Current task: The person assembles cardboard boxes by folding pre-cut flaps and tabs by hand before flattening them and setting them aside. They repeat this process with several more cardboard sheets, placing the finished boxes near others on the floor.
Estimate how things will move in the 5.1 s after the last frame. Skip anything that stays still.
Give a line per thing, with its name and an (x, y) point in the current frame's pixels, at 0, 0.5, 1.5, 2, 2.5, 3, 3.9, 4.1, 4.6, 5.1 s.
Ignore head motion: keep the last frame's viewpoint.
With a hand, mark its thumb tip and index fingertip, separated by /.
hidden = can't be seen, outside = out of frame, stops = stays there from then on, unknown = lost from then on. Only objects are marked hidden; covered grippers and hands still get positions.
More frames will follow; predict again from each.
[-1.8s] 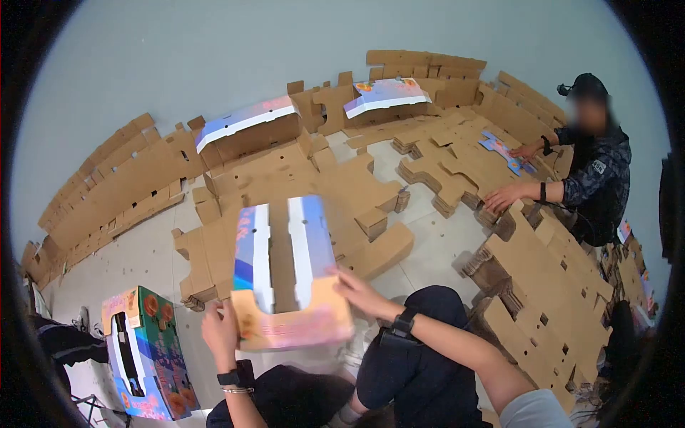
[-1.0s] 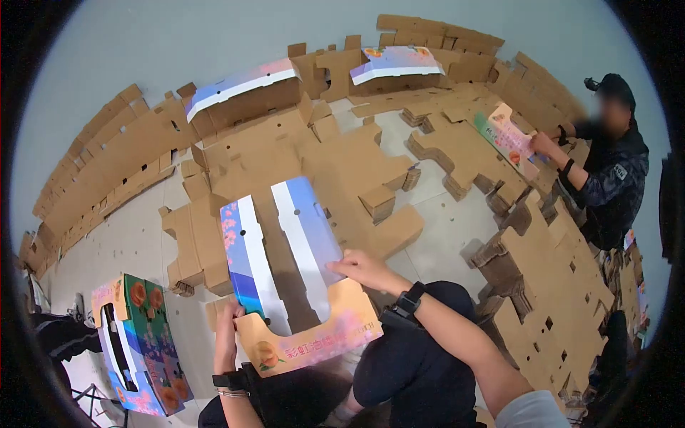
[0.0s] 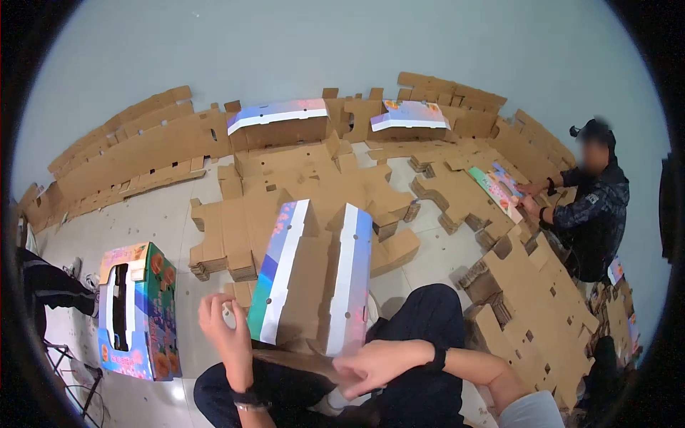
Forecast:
peach-print cardboard box: (310, 284) (309, 286) (333, 290) (315, 220) (307, 236) (309, 238) (361, 175) (345, 176) (309, 90) (304, 209)
left hand: (231, 305)/(230, 306) (301, 350)/(290, 333) (253, 335)/(248, 338) (182, 342)/(171, 330) (213, 330)/(203, 315) (225, 324)/(224, 318) (246, 323)/(249, 315) (241, 322)/(244, 317) (269, 320)/(274, 317) (289, 333)/(293, 330)
right hand: (348, 394)/(350, 374) (345, 316)/(327, 309) (446, 318)/(428, 316) (424, 194)/(415, 178) (340, 243)/(313, 233) (360, 286)/(340, 279) (479, 99)/(481, 82) (407, 65)/(408, 52) (379, 65)/(365, 44) (325, 272)/(318, 258)

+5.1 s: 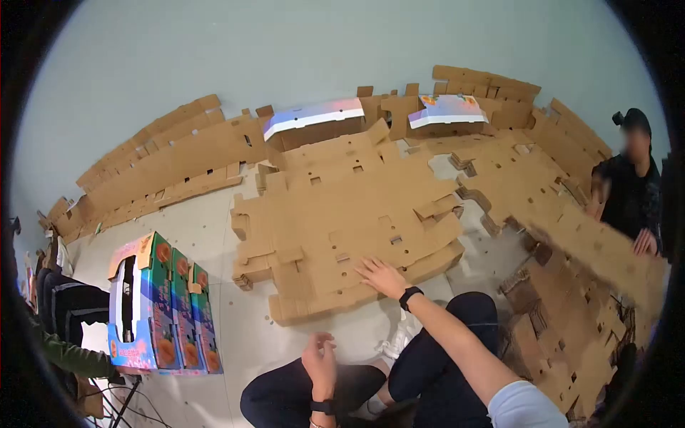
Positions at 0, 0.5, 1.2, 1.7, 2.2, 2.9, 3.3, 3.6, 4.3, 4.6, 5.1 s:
peach-print cardboard box: (342, 214) (337, 214) (348, 223) (374, 194) stops
peach-print cardboard box: (139, 302) (139, 302) (139, 302) (144, 296) (156, 295) (302, 246) (342, 274) (341, 276) (342, 280) stops
left hand: (324, 343)/(328, 340) (336, 337)/(336, 329) (294, 343)/(284, 324) (142, 342)/(131, 331) (154, 327)/(150, 331) (291, 306)/(279, 310) (373, 321)/(365, 311) (373, 322)/(365, 307) (367, 319)/(356, 299) (362, 317)/(355, 297) (376, 325)/(368, 309)
right hand: (364, 280)/(357, 265) (358, 268)/(344, 257) (368, 314)/(355, 291) (382, 393)/(369, 375) (380, 396)/(368, 377) (363, 286)/(378, 244) (382, 283)/(384, 274) (380, 281)/(390, 290) (384, 293)/(389, 296) (388, 290)/(388, 291) (388, 287)/(390, 290)

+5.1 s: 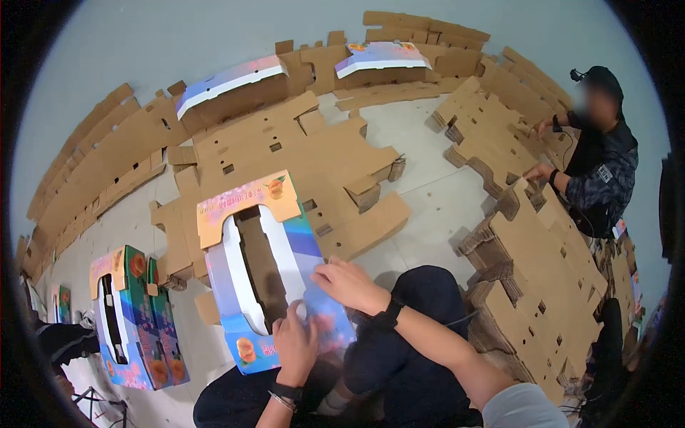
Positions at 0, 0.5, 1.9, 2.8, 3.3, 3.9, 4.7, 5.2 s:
peach-print cardboard box: (271, 271) (273, 275) (276, 267) (283, 272) (280, 289) (268, 285) (319, 211) (309, 212)
left hand: (311, 321)/(299, 304) (310, 325)/(292, 299) (250, 315)/(241, 301) (204, 318)/(215, 320) (258, 326)/(244, 296) (288, 328)/(278, 322) (255, 336)/(243, 313) (288, 351)/(282, 334)
right hand: (317, 276)/(322, 277) (315, 287)/(323, 287) (331, 242)/(345, 245) (324, 336)/(286, 309) (373, 379)/(336, 368) (369, 369)/(342, 365) (505, 164)/(498, 151) (332, 262)/(309, 218)

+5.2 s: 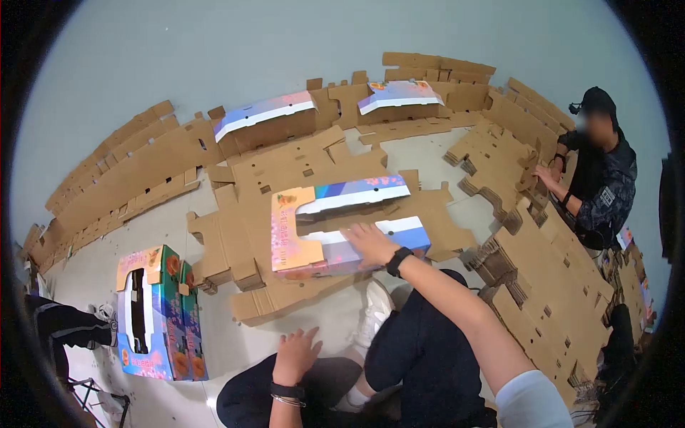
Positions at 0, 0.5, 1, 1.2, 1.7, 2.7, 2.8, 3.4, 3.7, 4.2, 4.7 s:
peach-print cardboard box: (345, 223) (348, 226) (329, 267) (324, 268) (315, 283) (301, 282) (301, 284) (308, 289) (306, 281) (355, 295) (355, 287)
left hand: (318, 342)/(314, 328) (337, 351)/(332, 337) (209, 311)/(210, 303) (265, 299)/(266, 289) (276, 310)/(276, 316) (230, 307)/(239, 323) (229, 308)/(240, 323) (210, 314)/(224, 330) (198, 323)/(214, 338) (227, 311)/(236, 324) (247, 325)/(246, 330)
right hand: (361, 267)/(343, 229) (390, 271)/(365, 227) (424, 244)/(410, 222) (386, 273)/(378, 262) (363, 286)/(369, 288) (349, 288)/(323, 284) (347, 291)/(314, 291) (406, 271)/(394, 271) (415, 249)/(402, 246) (468, 292)/(447, 288) (482, 253)/(463, 248)

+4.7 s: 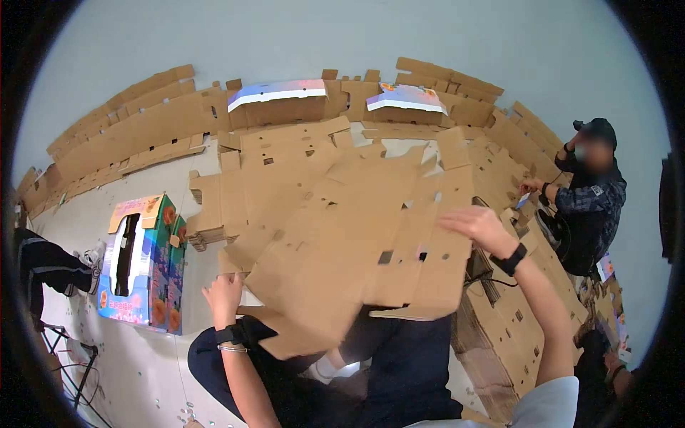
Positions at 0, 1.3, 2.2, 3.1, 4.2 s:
peach-print cardboard box: (342, 246) (297, 184) (299, 189) stops
left hand: (234, 275)/(231, 282) (268, 280)/(256, 265) (292, 284)/(288, 274) (294, 284)/(287, 272) (147, 260)/(138, 251)
right hand: (460, 233)/(444, 225) (313, 251)/(303, 240) (329, 250)/(317, 228) (332, 251)/(322, 236) (309, 271)/(301, 249)

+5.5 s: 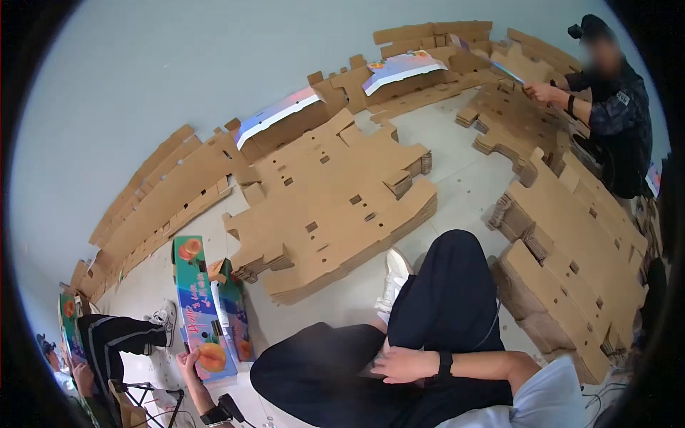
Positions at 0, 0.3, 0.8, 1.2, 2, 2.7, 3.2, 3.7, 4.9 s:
peach-print cardboard box: (201, 310) (229, 253) (338, 250) (334, 253) (334, 256) (334, 258) (336, 254) (335, 253) (324, 253)
left hand: (194, 350)/(188, 352) (240, 310)/(216, 309) (330, 288)/(325, 275) (306, 280)/(303, 282) (296, 279)/(298, 288) (294, 280)/(292, 275) (303, 278)/(296, 269) stops
right hand: (385, 380)/(373, 370) (363, 333)/(349, 299) (385, 259)/(382, 245) (371, 252)/(378, 256) (368, 259)/(382, 264) (357, 216)/(364, 204) (355, 206)/(366, 213) (352, 205)/(366, 213) (278, 234)/(272, 232)

